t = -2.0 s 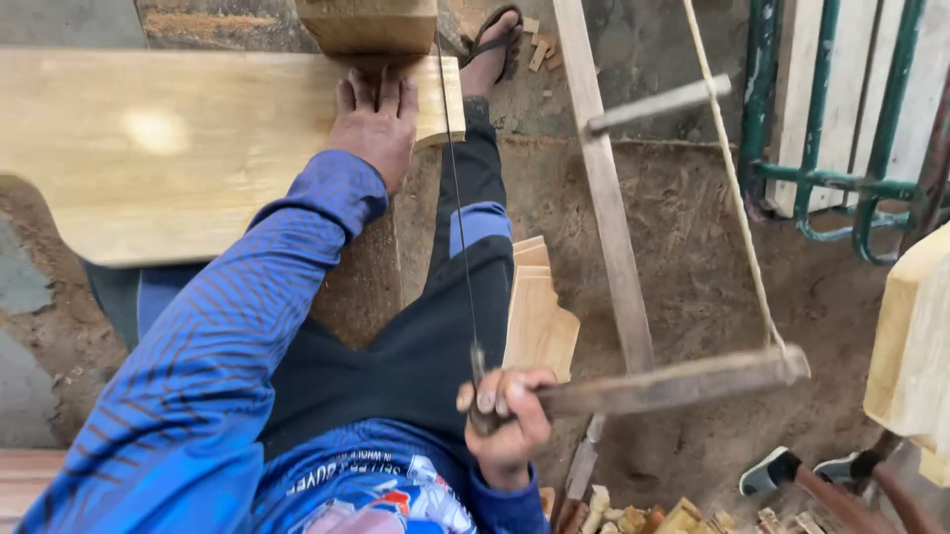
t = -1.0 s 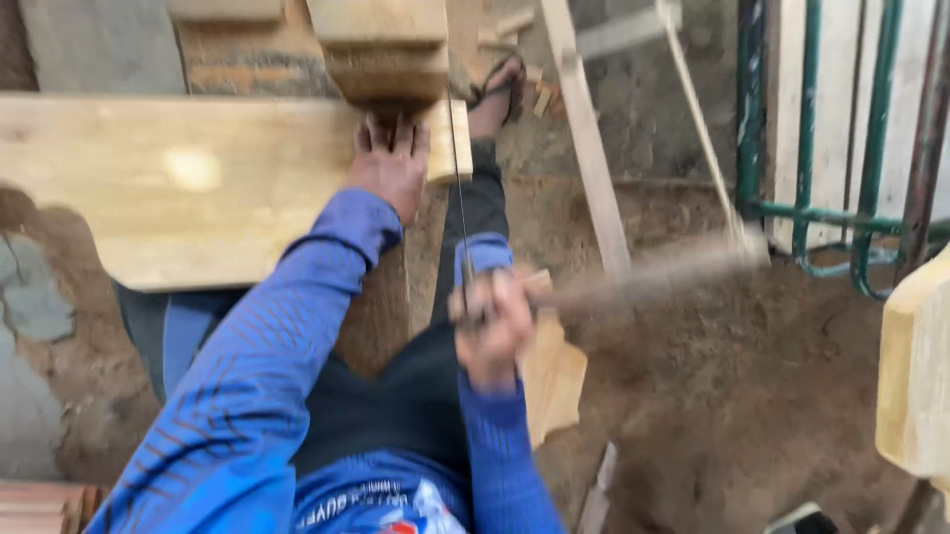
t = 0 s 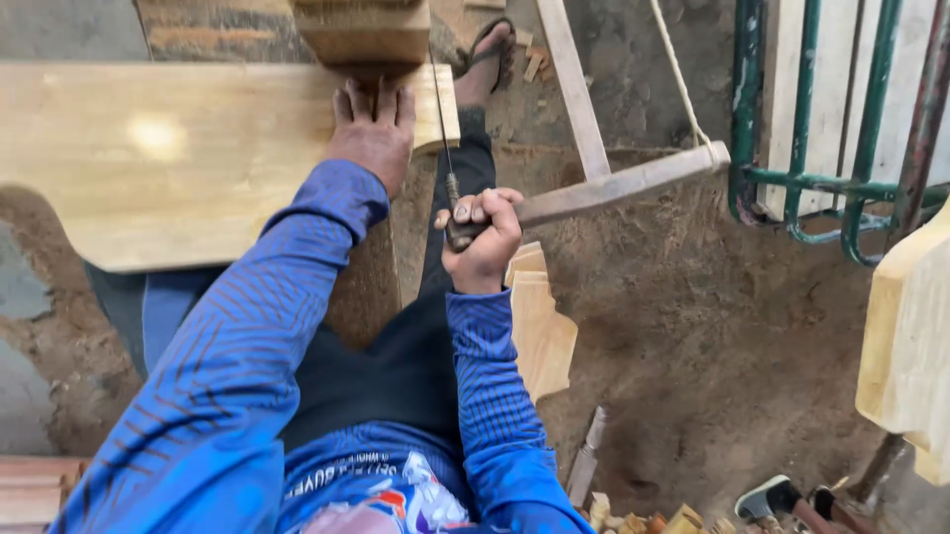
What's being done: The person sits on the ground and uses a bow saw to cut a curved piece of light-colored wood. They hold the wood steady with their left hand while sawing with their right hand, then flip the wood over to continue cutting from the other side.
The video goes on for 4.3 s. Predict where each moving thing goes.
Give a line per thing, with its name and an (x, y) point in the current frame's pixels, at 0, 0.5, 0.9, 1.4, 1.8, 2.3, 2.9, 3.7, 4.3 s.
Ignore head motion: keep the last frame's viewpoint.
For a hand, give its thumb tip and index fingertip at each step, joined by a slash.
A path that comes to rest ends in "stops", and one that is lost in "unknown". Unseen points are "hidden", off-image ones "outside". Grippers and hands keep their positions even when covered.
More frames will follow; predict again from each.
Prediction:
wooden bow saw: (572, 82) (572, 71) (582, 84) (588, 123) (624, 98) (637, 211) (521, 269) (478, 315) (478, 315)
curved light-colored wooden board: (181, 156) (182, 161) (190, 151) (188, 153) (187, 134) (149, 101) (169, 212) stops
left hand: (398, 147)/(403, 97) (400, 139)/(401, 86) (399, 133)/(404, 80) (395, 140)/(407, 74) (401, 140)/(406, 78) (374, 213)/(355, 134) (255, 333)/(174, 280) (268, 351)/(196, 298) (258, 320)/(255, 295)
right hand: (493, 195)/(496, 210) (487, 183)/(495, 194) (515, 312)/(512, 338) (521, 367)/(519, 377) (534, 345)/(540, 338) (564, 363)/(573, 363) (524, 373)/(532, 327) outside outside

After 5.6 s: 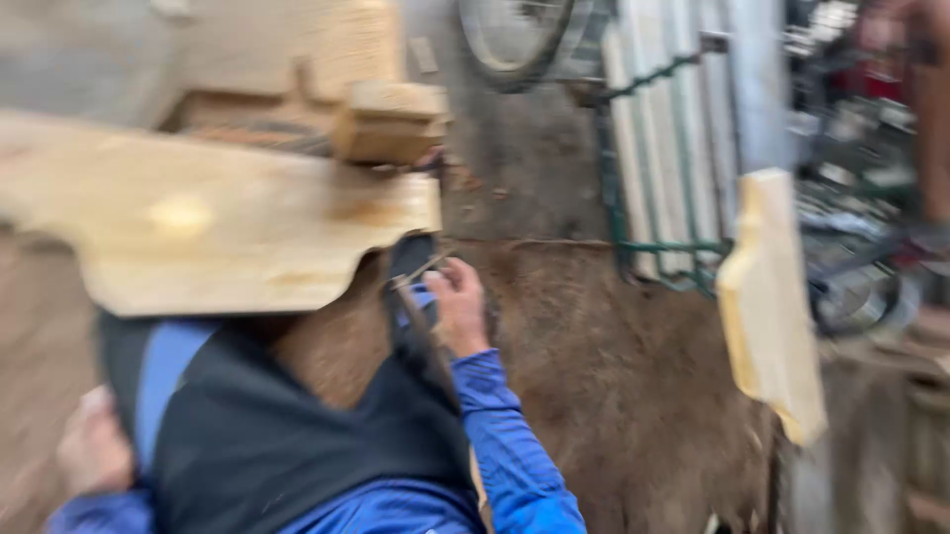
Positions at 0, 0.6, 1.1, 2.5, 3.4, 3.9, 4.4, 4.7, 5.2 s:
wooden bow saw: (442, 326) (442, 326) (442, 326) (442, 326) (481, 301) (480, 293) (521, 306) (499, 303) (527, 313)
curved light-colored wooden board: (215, 220) (229, 225) (265, 240) (229, 395) (193, 387) (223, 328) (158, 403) (92, 409) (159, 311)
left hand: (134, 390)/(143, 391) (176, 285)/(151, 278) (160, 299)/(149, 276) (174, 151)/(164, 142) (349, 341)/(338, 254) (225, 461)/(201, 380) (185, 456)/(180, 397) (85, 422)/(122, 360) (132, 307)/(133, 274)
right hand: (431, 275)/(447, 258) (435, 216)/(425, 213) (458, 253)/(456, 250) outside (480, 359)/(504, 331) (474, 354)/(486, 350) (501, 363)/(506, 374) (492, 364)/(500, 372) (505, 378)/(511, 382)

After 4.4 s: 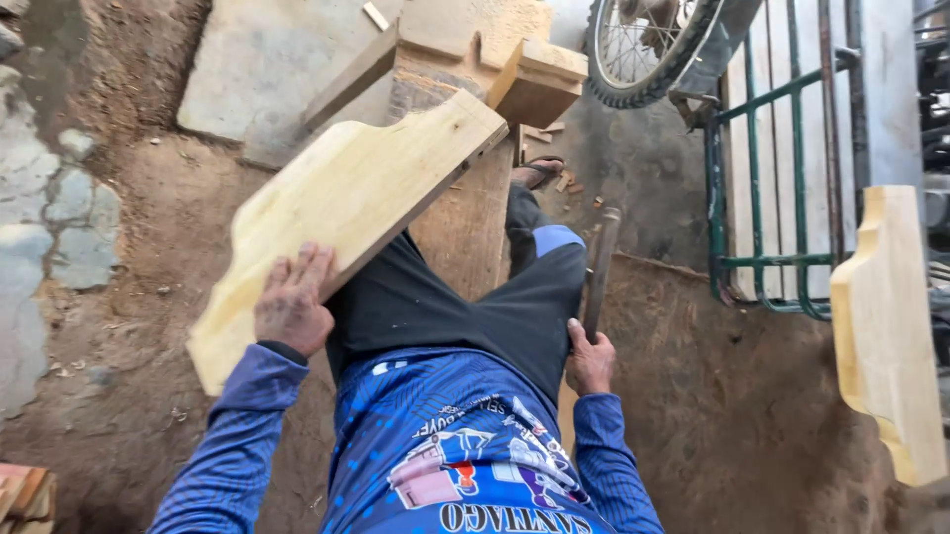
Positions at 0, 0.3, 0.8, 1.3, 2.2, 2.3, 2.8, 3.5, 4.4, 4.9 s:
wooden bow saw: (600, 274) (584, 271) (621, 285) (718, 226) (807, 100) (811, 104) (805, 129) (853, 201) (781, 148) (774, 125)
curved light-colored wooden board: (338, 208) (307, 166) (355, 113) (457, 86) (421, 89) (421, 67) (410, 68) (444, 103) (441, 124) (444, 111)
left hand: (314, 299)/(325, 249) (284, 213)/(315, 181) (349, 123)/(354, 102) (431, 78)/(441, 64) (408, 82)/(437, 77) (411, 75)/(438, 72) (477, 171)/(510, 142) (517, 168)/(545, 140) (535, 209)/(554, 156) (527, 212)/(543, 149)
right hand: (573, 320)/(575, 335) (564, 320)/(569, 333) (574, 337)/(578, 346) (644, 346)/(642, 350) (687, 295)/(692, 296) (686, 299)/(693, 301) (682, 305)/(688, 306) (696, 318)/(705, 315) (662, 300)/(670, 297) (666, 296)/(671, 291)

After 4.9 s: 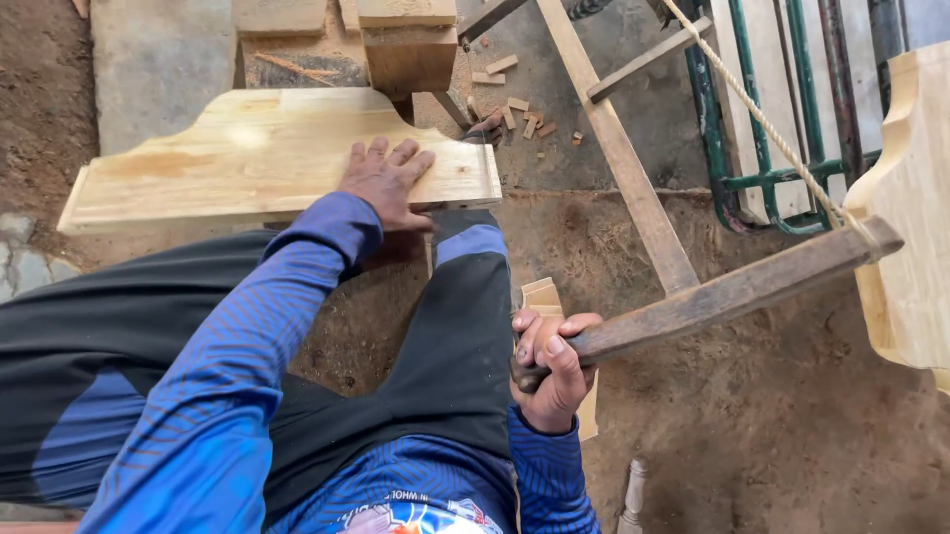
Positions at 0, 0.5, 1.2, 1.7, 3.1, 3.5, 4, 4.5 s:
wooden bow saw: (597, 101) (594, 96) (585, 94) (577, 96) (593, 173) (573, 125) (563, 116) (561, 92)
curved light-colored wooden board: (289, 156) (285, 152) (284, 149) (285, 152) (274, 153) (274, 155) (273, 163) (269, 156)
left hand: (432, 234)/(434, 153) (442, 208)/(459, 130) (440, 209)/(458, 129) (447, 221)/(456, 134) (434, 204)/(452, 136) stops
right hand: (554, 340)/(567, 327) (556, 331)/(568, 320) (560, 325)/(565, 312) (556, 327)/(561, 315) (567, 428)/(555, 435) (553, 335)/(541, 348) (537, 275)/(528, 294) (535, 241)/(525, 259)

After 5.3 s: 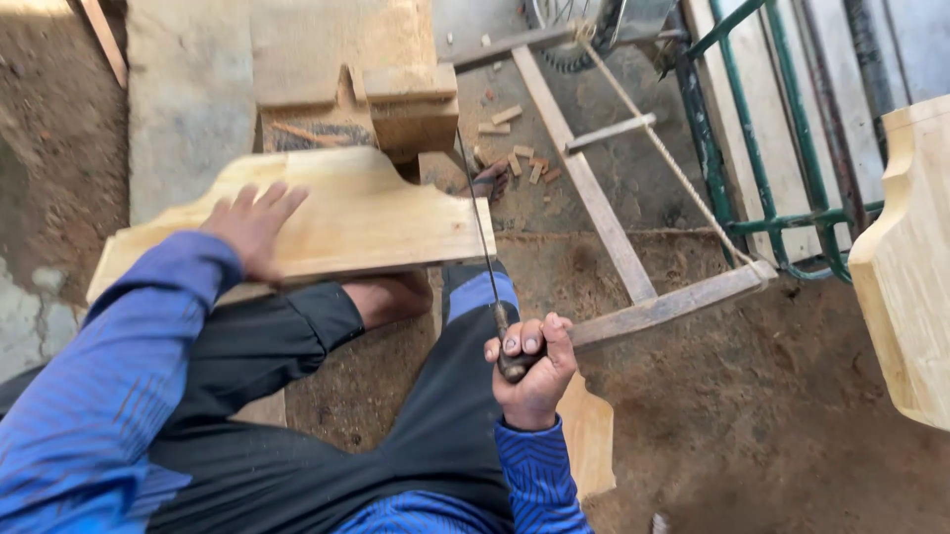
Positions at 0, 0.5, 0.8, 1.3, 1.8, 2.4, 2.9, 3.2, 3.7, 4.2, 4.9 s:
wooden bow saw: (570, 148) (571, 161) (564, 172) (578, 165) (580, 159) (592, 162) (588, 154) (583, 164) (588, 172) (579, 165) (576, 172)
left hand: (278, 288)/(305, 189) (278, 271)/(323, 205) (278, 282)/(326, 219) (311, 279)/(346, 221) (314, 277)/(346, 217) (300, 278)/(351, 209) (317, 264)/(356, 211) (309, 269)/(356, 212) (312, 271)/(357, 212) (313, 278)/(352, 213) (375, 292)/(379, 203)
right hand: (559, 320)/(552, 334) (563, 314)/(551, 333) (574, 311)/(559, 337) (580, 325)/(572, 346) (572, 318)/(564, 336) (566, 311)/(557, 328) (562, 315)/(555, 330) (559, 336)/(553, 358) (550, 343)/(559, 366) stops

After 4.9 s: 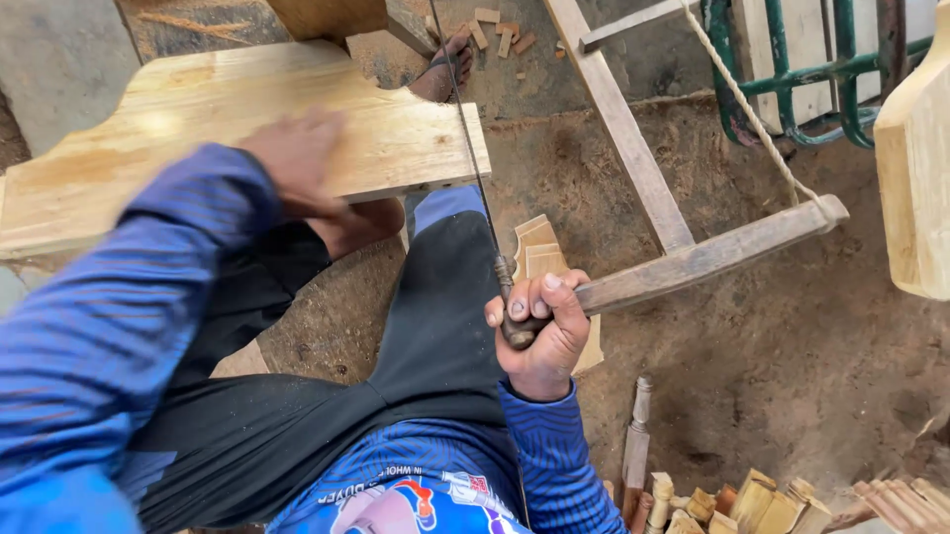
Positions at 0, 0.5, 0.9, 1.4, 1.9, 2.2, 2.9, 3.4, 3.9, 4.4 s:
wooden bow saw: (588, 56) (605, 66) (615, 122) (602, 73) (605, 73) (604, 82) (598, 45) (604, 77) (608, 81) (621, 109)
curved light-colored wooden board: (235, 136) (268, 141) (264, 148) (261, 139) (262, 141) (259, 151) (255, 143) (255, 143) (237, 149) (254, 152)
left hand: (348, 221)/(337, 110) (401, 170)/(406, 122) (397, 176)/(402, 124) (394, 170)/(397, 120) (394, 184)/(390, 108) (401, 208)/(389, 111) (397, 208)/(389, 113) (397, 212)/(389, 117) (437, 165)/(434, 105) (436, 178)/(434, 114)
right hand: (556, 278)/(563, 295) (566, 282)/(574, 301) (575, 360)/(588, 373) (570, 292)/(578, 308) (568, 298)/(576, 313) (572, 303)/(581, 318) (557, 245)/(567, 264) (569, 302)/(584, 322) (538, 212)/(550, 233) (590, 368)/(600, 378)

